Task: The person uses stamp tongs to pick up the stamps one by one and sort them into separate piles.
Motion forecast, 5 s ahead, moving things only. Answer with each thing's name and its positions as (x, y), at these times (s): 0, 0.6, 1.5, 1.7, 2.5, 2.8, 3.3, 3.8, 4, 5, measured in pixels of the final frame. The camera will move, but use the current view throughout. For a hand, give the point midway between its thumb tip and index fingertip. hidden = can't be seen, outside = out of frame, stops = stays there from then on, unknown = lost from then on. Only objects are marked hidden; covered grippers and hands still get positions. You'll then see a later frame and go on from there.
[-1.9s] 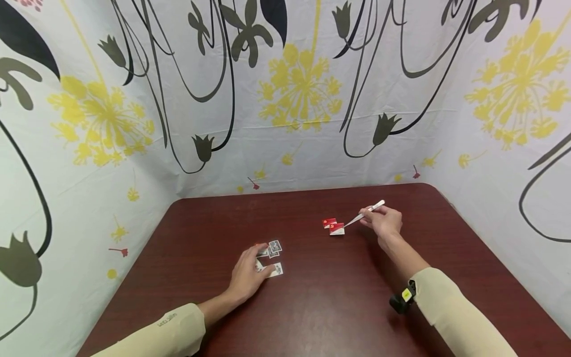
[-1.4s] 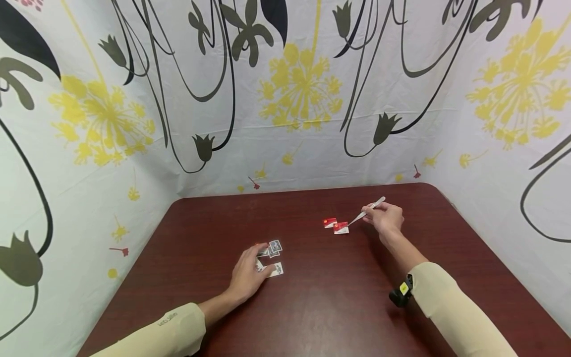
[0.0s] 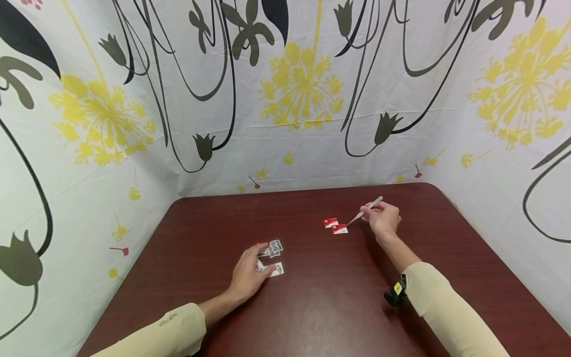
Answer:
metal stamp tongs: (364, 211) (364, 206) (314, 221) (307, 224) (289, 234) (288, 234) (287, 233) (287, 234) (288, 232) (303, 224)
red and white stamp: hidden hidden hidden hidden hidden hidden hidden hidden (263, 243) (275, 237)
right hand: (369, 206) (369, 201) (319, 216) (311, 220) (295, 229) (294, 229) (293, 229) (292, 228) (293, 227) (307, 220)

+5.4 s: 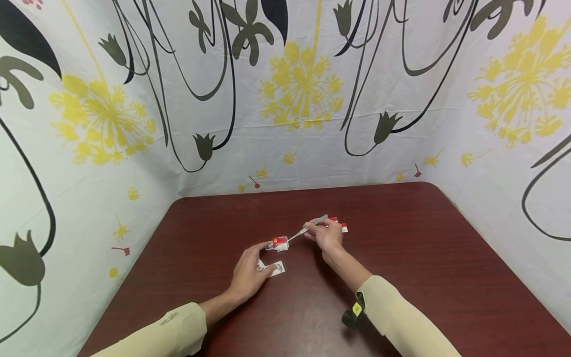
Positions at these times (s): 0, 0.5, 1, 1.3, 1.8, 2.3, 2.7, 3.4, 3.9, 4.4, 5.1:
metal stamp tongs: (308, 227) (305, 230) (304, 231) (305, 229) (308, 228) (328, 222) (353, 218) (381, 220) stops
red and white stamp: (281, 243) (277, 246) (277, 246) (277, 245) (282, 242) (299, 237) (323, 231) (352, 234) stops
right hand: (312, 223) (309, 227) (308, 227) (308, 225) (313, 222) (333, 217) (358, 213) (387, 214) stops

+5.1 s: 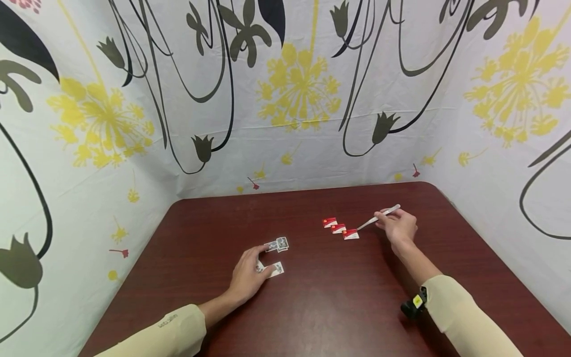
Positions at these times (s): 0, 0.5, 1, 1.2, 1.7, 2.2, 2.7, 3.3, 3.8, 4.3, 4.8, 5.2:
metal stamp tongs: (378, 217) (380, 212) (356, 215) (346, 217) (325, 223) (314, 227) (310, 230) stops
right hand: (383, 212) (385, 207) (361, 210) (351, 213) (330, 218) (318, 222) (315, 225) stops

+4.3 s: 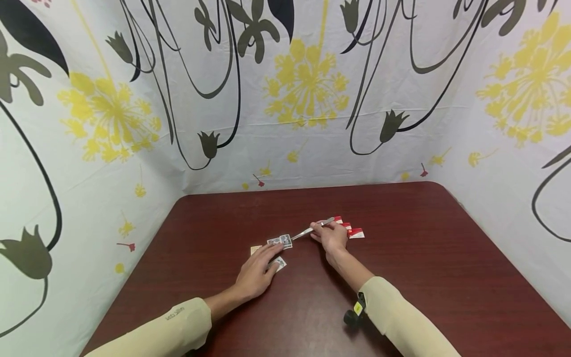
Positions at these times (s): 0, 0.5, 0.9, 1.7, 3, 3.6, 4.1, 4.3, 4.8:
metal stamp tongs: (313, 228) (311, 228) (311, 228) (312, 227) (312, 227) (326, 223) (351, 227) (359, 231) (367, 238)
gray stamp with white border: (285, 240) (285, 240) (285, 240) (286, 240) (286, 238) (299, 234) (321, 238) (329, 242) (336, 248)
right hand: (318, 224) (316, 224) (316, 223) (316, 223) (317, 222) (331, 219) (356, 222) (364, 226) (372, 233)

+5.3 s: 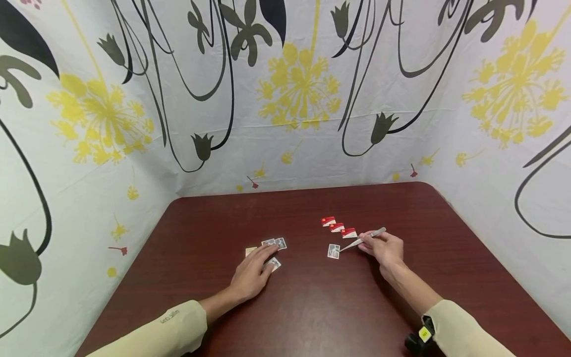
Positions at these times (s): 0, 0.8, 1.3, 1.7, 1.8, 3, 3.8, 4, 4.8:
metal stamp tongs: (363, 239) (360, 239) (360, 238) (359, 237) (359, 237) (356, 238) (344, 236) (339, 236) (328, 233)
gray stamp with white border: (334, 251) (334, 255) (335, 256) (335, 256) (335, 256) (326, 258) (305, 258) stops
right hand: (368, 234) (364, 234) (363, 233) (361, 232) (361, 232) (357, 235) (347, 231) (343, 231) (332, 228)

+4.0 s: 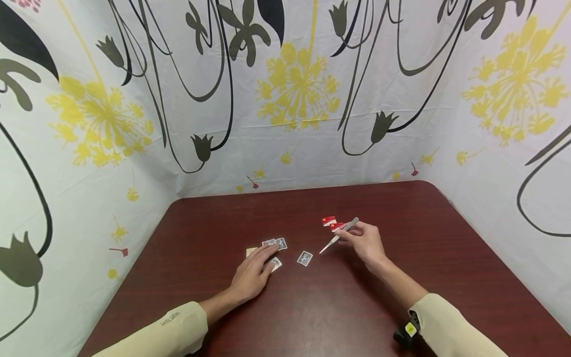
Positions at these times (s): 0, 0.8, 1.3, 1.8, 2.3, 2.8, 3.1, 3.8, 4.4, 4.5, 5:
metal stamp tongs: (339, 236) (328, 233) (327, 235) (327, 235) (328, 236) (329, 236) (329, 236) (327, 236) (331, 243) (332, 245) (330, 248)
left hand: (281, 255) (285, 249) (300, 258) (302, 262) stops
right hand: (343, 231) (332, 228) (332, 229) (331, 230) (333, 230) (333, 230) (333, 230) (332, 230) (335, 238) (336, 240) (334, 244)

